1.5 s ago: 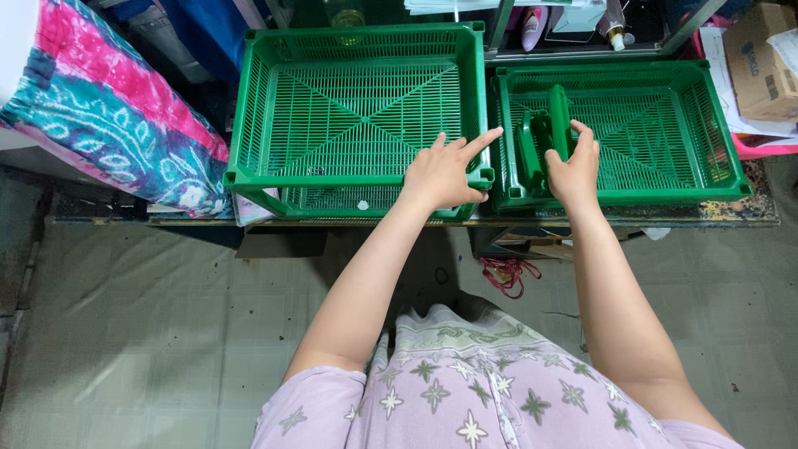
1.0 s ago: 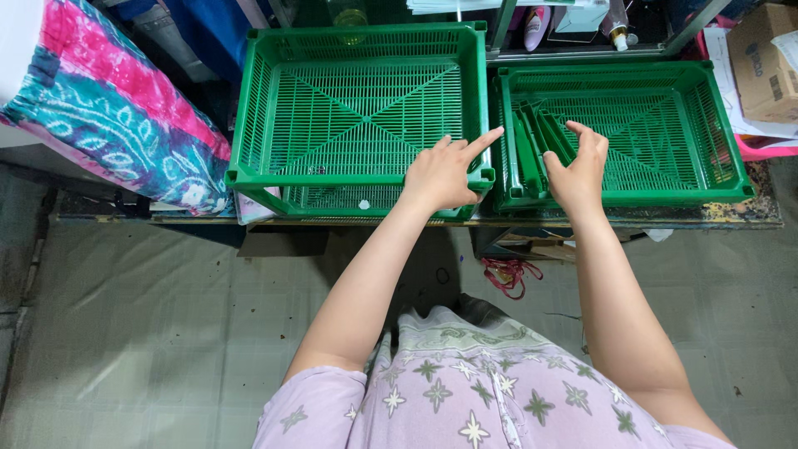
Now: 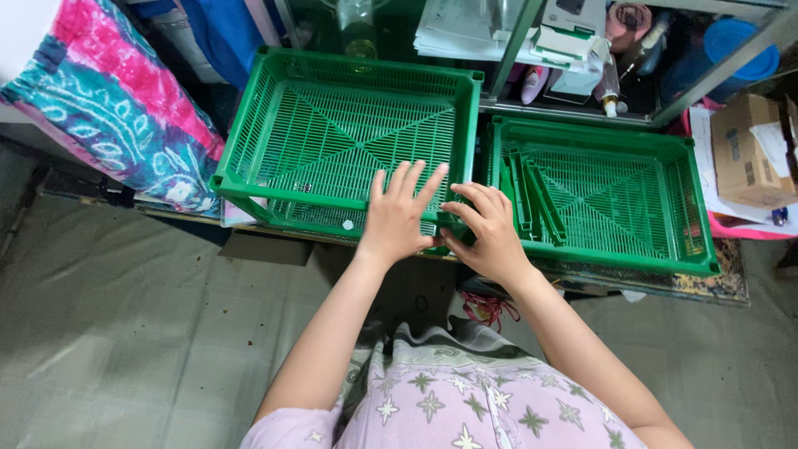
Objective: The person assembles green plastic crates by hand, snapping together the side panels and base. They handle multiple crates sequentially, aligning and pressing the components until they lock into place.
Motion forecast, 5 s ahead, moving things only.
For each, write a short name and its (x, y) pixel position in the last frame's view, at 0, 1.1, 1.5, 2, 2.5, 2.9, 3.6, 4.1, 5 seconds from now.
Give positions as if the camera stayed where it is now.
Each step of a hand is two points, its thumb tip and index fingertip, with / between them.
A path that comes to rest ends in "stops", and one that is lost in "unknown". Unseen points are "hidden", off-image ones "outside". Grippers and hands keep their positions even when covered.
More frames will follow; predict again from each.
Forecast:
green two-tier plastic crate: (355, 143) (355, 143) (355, 143) (355, 143) (355, 143) (355, 143) (355, 143) (368, 132) (399, 135)
left hand: (444, 241)/(442, 165) (257, 210)/(200, 139) (258, 214)/(212, 143) (259, 213)/(229, 148) (264, 213)/(248, 153) (272, 214)/(247, 151) (283, 213)/(244, 164) (289, 210)/(257, 168) (322, 201)/(297, 185)
right hand: (444, 233)/(445, 207) (270, 200)/(254, 160) (229, 205)/(221, 160) (245, 208)/(226, 169) (256, 210)/(236, 169) (261, 207)/(242, 165) (266, 207)/(243, 157) (238, 200)/(228, 184) (256, 210)/(253, 205)

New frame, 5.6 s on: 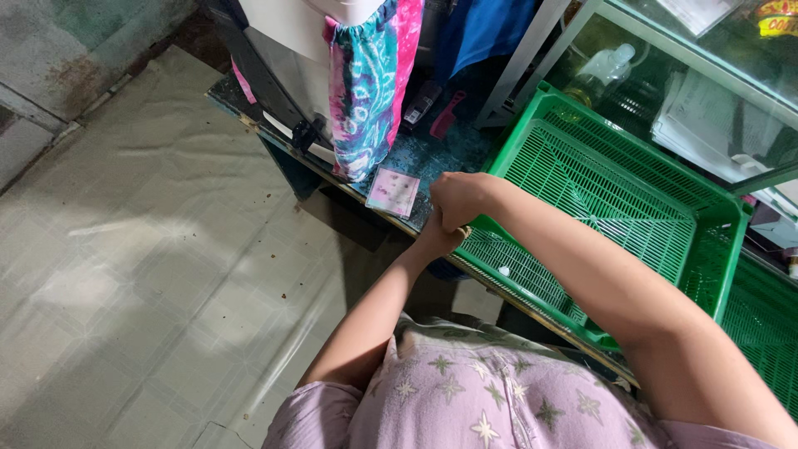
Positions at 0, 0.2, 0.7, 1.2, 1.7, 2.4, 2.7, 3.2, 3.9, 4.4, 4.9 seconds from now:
green two-tier plastic crate: (598, 221) (597, 221) (596, 220) (597, 220) (609, 224) (609, 224) (609, 224) (576, 220) (560, 217) (535, 203) (541, 203)
left hand: (465, 229)/(461, 205) (465, 228)/(463, 206) (467, 229)/(458, 199) (464, 226)/(465, 212) (484, 235)/(476, 165) (619, 295)/(693, 219) (670, 341)/(763, 293) (678, 378)/(729, 374) (647, 358)/(669, 359) (627, 350)/(640, 354) (631, 350)/(637, 350)
right hand: (453, 225)/(450, 218) (453, 225)/(447, 217) (452, 225)/(451, 219) (449, 215)/(457, 204) (532, 219)/(522, 203) (674, 321)/(702, 281) (722, 365)/(777, 340) (639, 365)/(669, 352) (604, 332)/(621, 332) (551, 314)/(568, 297) (551, 312)/(569, 295)

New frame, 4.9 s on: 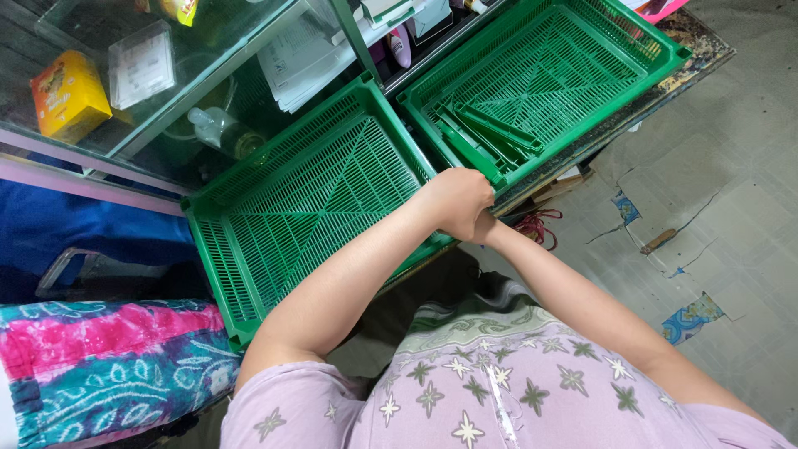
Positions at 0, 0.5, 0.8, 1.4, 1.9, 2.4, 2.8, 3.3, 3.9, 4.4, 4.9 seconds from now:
green two-tier plastic crate: (324, 212) (324, 211) (324, 210) (331, 210) (330, 203) (321, 207) (317, 208) (314, 221) (327, 247) (327, 273) (340, 270)
left hand: (463, 222)/(469, 212) (456, 221)/(463, 214) (457, 218)/(465, 212) (463, 214)/(472, 201) (449, 202)/(444, 157) (399, 244)/(380, 210) (396, 258)/(398, 236) (379, 290)/(375, 293) (393, 317)/(346, 298) (359, 344)/(308, 311) (332, 339)/(281, 309)
right hand: (439, 230)/(433, 205) (440, 233)/(432, 204) (440, 232)/(434, 204) (441, 223)/(440, 196) (446, 223)/(450, 208) (490, 196)/(458, 139) (452, 178)/(442, 140) (447, 191)/(438, 149) (464, 228)/(458, 181) (453, 303)/(449, 277) (420, 416)/(394, 376)

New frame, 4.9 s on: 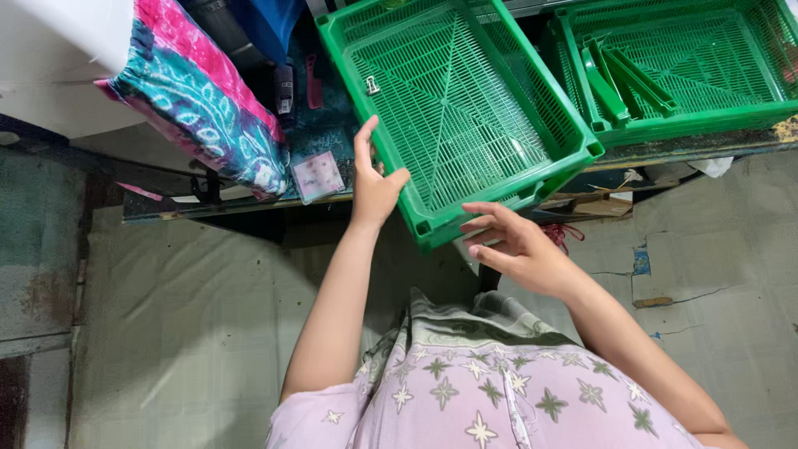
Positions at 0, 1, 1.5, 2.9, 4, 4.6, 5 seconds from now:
green two-tier plastic crate: (451, 106) (467, 96) (445, 95) (460, 34) (484, 44) (499, 45) (488, 48)
left hand: (404, 171)/(376, 117) (381, 94)/(373, 51) (339, 140)/(327, 108) (369, 152)/(325, 130) (394, 145)/(381, 128) (404, 143)/(398, 124) (394, 150)/(382, 121)
right hand: (478, 251)/(467, 210) (536, 207)/(525, 187) (454, 226)/(458, 200) (364, 130)/(375, 105) (356, 142)/(349, 144) (362, 153)/(359, 136) (347, 137)/(338, 127)

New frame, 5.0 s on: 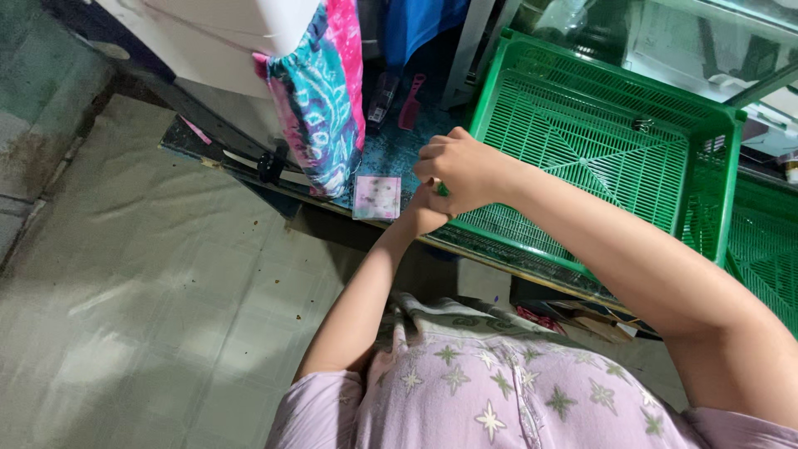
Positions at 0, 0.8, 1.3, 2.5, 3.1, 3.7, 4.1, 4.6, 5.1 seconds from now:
green two-tier plastic crate: (591, 160) (599, 157) (599, 157) (556, 166) (536, 163) (541, 159) (554, 161) (613, 156) (613, 156)
left hand: (455, 206)/(456, 176) (581, 203)/(615, 125) (738, 278)/outside (664, 288)/(687, 292) (666, 285)/(673, 284) (671, 283)/(680, 282) (692, 283)/(735, 288) (721, 278)/(788, 238) (642, 227)/(669, 190)
right hand: (441, 200)/(435, 185) (661, 217)/(674, 193) (732, 288)/(759, 258) (593, 262)/(605, 243) (581, 264)/(594, 247) (587, 269)/(612, 248) (609, 267)/(645, 243) (719, 292)/(766, 250) (610, 299)/(598, 286)

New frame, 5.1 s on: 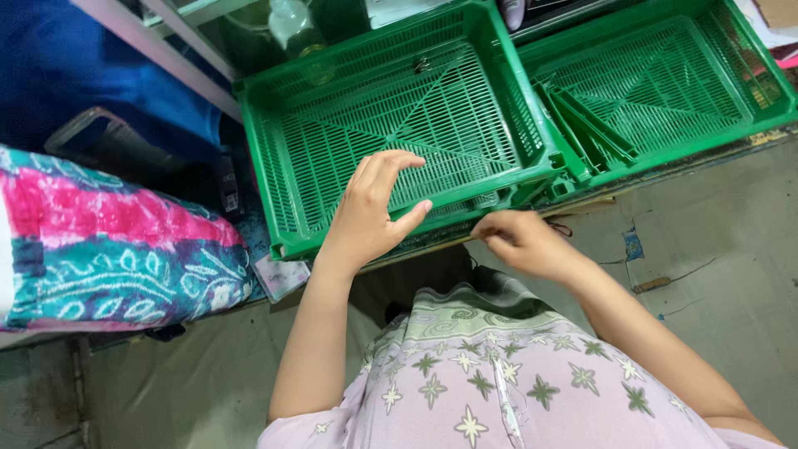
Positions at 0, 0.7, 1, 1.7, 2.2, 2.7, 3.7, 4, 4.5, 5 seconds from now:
small black binder clip: (421, 65) (421, 65) (421, 65) hidden hidden (507, 82) (541, 132) (537, 136) (523, 148) (524, 147)
small black binder clip: hidden hidden hidden (479, 194) (504, 172) (546, 105) (552, 130) (552, 136) (546, 149) (536, 153)
left hand: (424, 206)/(417, 165) (384, 209)/(375, 169) (386, 194)/(376, 157) (427, 70)/(446, 38) (436, 71)/(436, 54) (506, 96)/(504, 77) (540, 147)/(534, 119) (524, 146)/(524, 124) (512, 154)/(513, 132) (515, 155)/(515, 134)
right hand: (495, 241)/(481, 235) (484, 181)/(477, 166) (479, 194)/(467, 173) (491, 199)/(486, 181) (511, 178)/(515, 163) (550, 116)/(559, 97) (560, 138)/(560, 128) (562, 144)/(568, 116) (558, 148)/(564, 138) (545, 155)/(549, 142)

